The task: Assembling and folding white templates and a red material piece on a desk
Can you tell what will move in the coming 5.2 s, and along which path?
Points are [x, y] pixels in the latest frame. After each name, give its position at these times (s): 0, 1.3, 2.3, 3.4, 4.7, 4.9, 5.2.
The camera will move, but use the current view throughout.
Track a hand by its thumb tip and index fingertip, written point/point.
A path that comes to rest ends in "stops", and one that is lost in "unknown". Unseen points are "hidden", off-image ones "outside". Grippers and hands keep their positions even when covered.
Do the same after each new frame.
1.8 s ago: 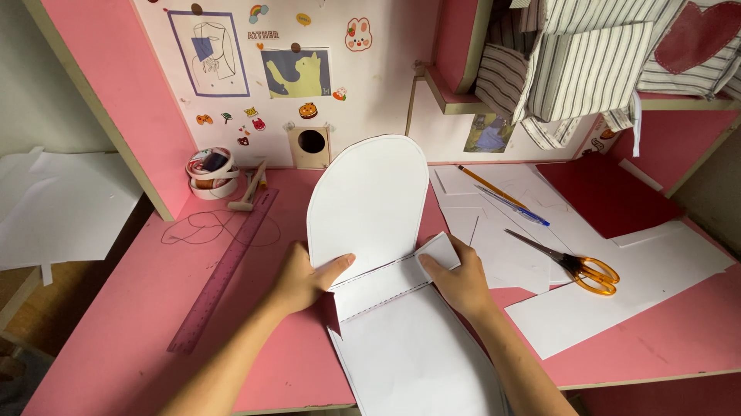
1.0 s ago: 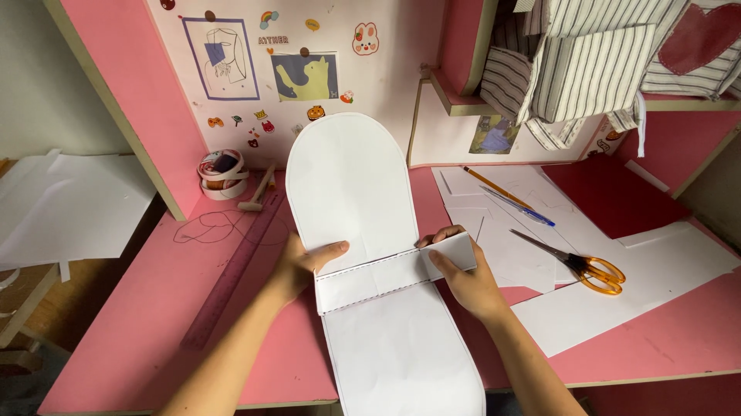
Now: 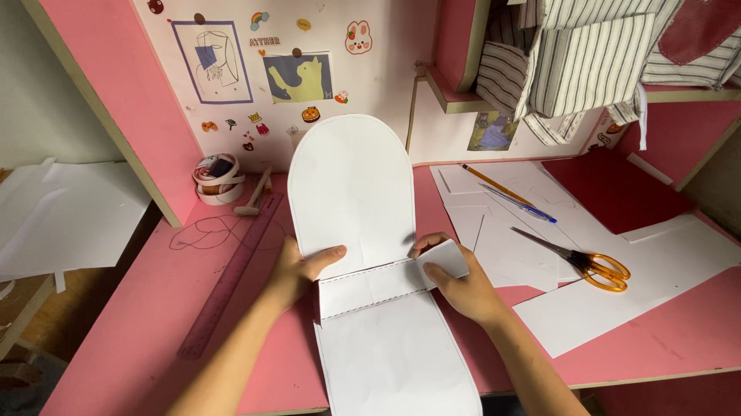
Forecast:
left hand: [364, 246]/[340, 247] [363, 262]/[348, 281] [362, 268]/[354, 278] [361, 263]/[351, 261] [348, 240]/[335, 231] [282, 210]/[267, 196] [380, 240]/[387, 223]
right hand: [426, 266]/[415, 249] [428, 266]/[444, 277] [419, 264]/[430, 243] [419, 274]/[432, 259] [423, 254]/[420, 242] [411, 255]/[411, 247] [421, 257]/[417, 241]

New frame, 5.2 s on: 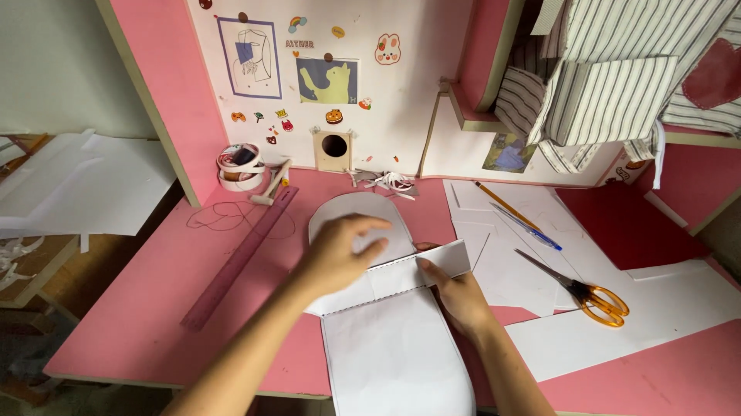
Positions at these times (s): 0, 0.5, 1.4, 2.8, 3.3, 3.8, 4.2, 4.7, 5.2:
white and red rounded template with side tabs: [374, 281] [374, 293] [378, 291] [372, 291] [368, 290] [368, 291] [366, 293] [364, 304] [379, 267]
left hand: [379, 240]/[388, 226] [409, 278]/[411, 270] [428, 301]/[418, 271] [422, 315]/[417, 285] [415, 306]/[416, 282] [413, 303]/[416, 277] [415, 325]/[420, 277] [279, 368]/[360, 350] [343, 275]/[329, 250]
right hand: [416, 263]/[415, 247] [424, 251]/[417, 238] [477, 240]/[423, 230] [441, 252]/[420, 249] [430, 257]/[416, 254] [423, 262]/[415, 260] [427, 260]/[414, 265] [435, 271]/[423, 300] [419, 278]/[430, 299]

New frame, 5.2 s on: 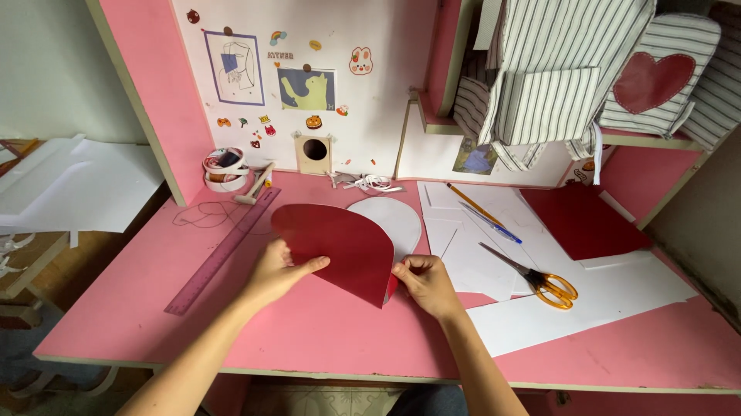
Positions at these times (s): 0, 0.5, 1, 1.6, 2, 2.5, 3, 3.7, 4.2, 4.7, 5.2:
white and red rounded template with side tabs: [353, 257] [367, 241] [368, 246] [368, 246] [369, 247] stops
left hand: [320, 264]/[308, 242] [353, 286]/[346, 245] [349, 297]/[343, 272] [345, 295]/[342, 255] [344, 295]/[346, 265] [343, 294]/[349, 288] [348, 278]/[350, 270] stops
right hand: [388, 265]/[399, 284] [367, 286]/[372, 286] [353, 293]/[356, 291] [360, 295]/[363, 285] [358, 296]/[360, 287] [357, 293]/[364, 291] [362, 280]/[363, 286] [357, 277]/[363, 288] [356, 280]/[362, 292] [363, 281]/[367, 297] [361, 278]/[357, 283]

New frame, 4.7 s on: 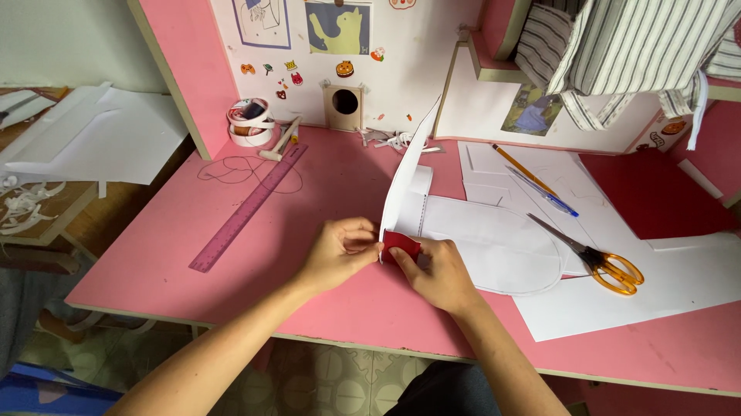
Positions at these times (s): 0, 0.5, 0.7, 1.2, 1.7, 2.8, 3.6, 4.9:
right hand: [399, 253]/[403, 270] [397, 249]/[391, 254] [397, 250]/[393, 257] [395, 250]/[396, 269] [400, 256]/[417, 280] [396, 254]/[418, 280] [391, 252]/[406, 277] [391, 252]/[401, 272]

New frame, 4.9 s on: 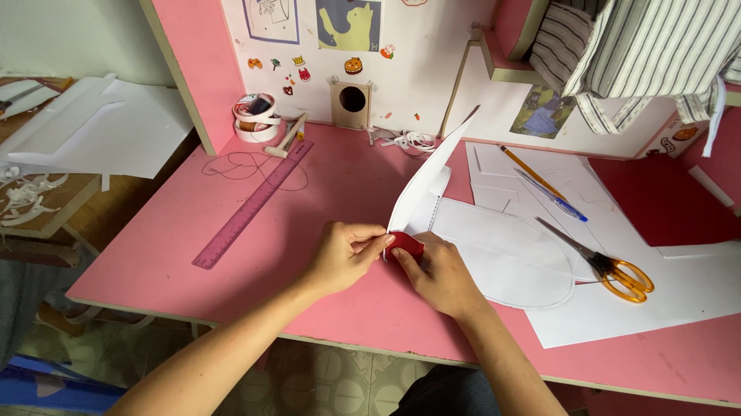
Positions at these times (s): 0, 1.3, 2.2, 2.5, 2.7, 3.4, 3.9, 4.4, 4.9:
left hand: [390, 239]/[394, 240] [399, 254]/[398, 233] [395, 254]/[398, 244] [393, 251]/[397, 247] [390, 244]/[396, 249] [390, 241]/[392, 238] [389, 241]/[395, 238] [387, 241]/[392, 247] [386, 242]/[388, 255]
right hand: [399, 251]/[408, 272] [402, 257]/[409, 262] [402, 254]/[407, 260] [400, 255]/[402, 256] [399, 254]/[405, 258] [397, 252]/[402, 255] [395, 253]/[400, 252] stops

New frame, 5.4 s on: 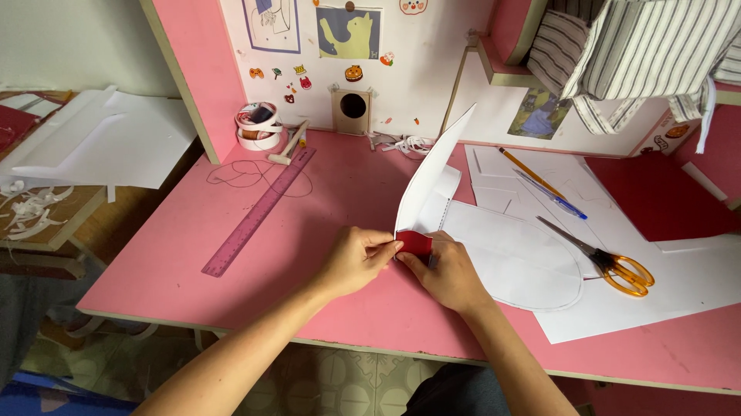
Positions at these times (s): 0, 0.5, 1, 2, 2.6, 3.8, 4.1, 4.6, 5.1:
white and red rounded template with side tabs: [434, 214] [435, 214] [432, 216] [422, 199] [448, 187] [448, 189] [441, 192] [441, 197] [423, 233]
left hand: [393, 245]/[398, 250] [393, 246]/[397, 254] [395, 249]/[395, 262] [376, 217]/[378, 227] [388, 232]/[388, 230] [391, 241]/[389, 236] [392, 242]/[388, 238] [378, 222]/[374, 217] [387, 238]/[373, 218]
right hand: [402, 256]/[402, 256] [405, 257]/[404, 256] [416, 240]/[425, 219] [391, 247]/[383, 242] [402, 237]/[403, 244] [407, 245]/[407, 246] [400, 250]/[409, 238] [390, 254]/[415, 239] [474, 256]/[474, 277]

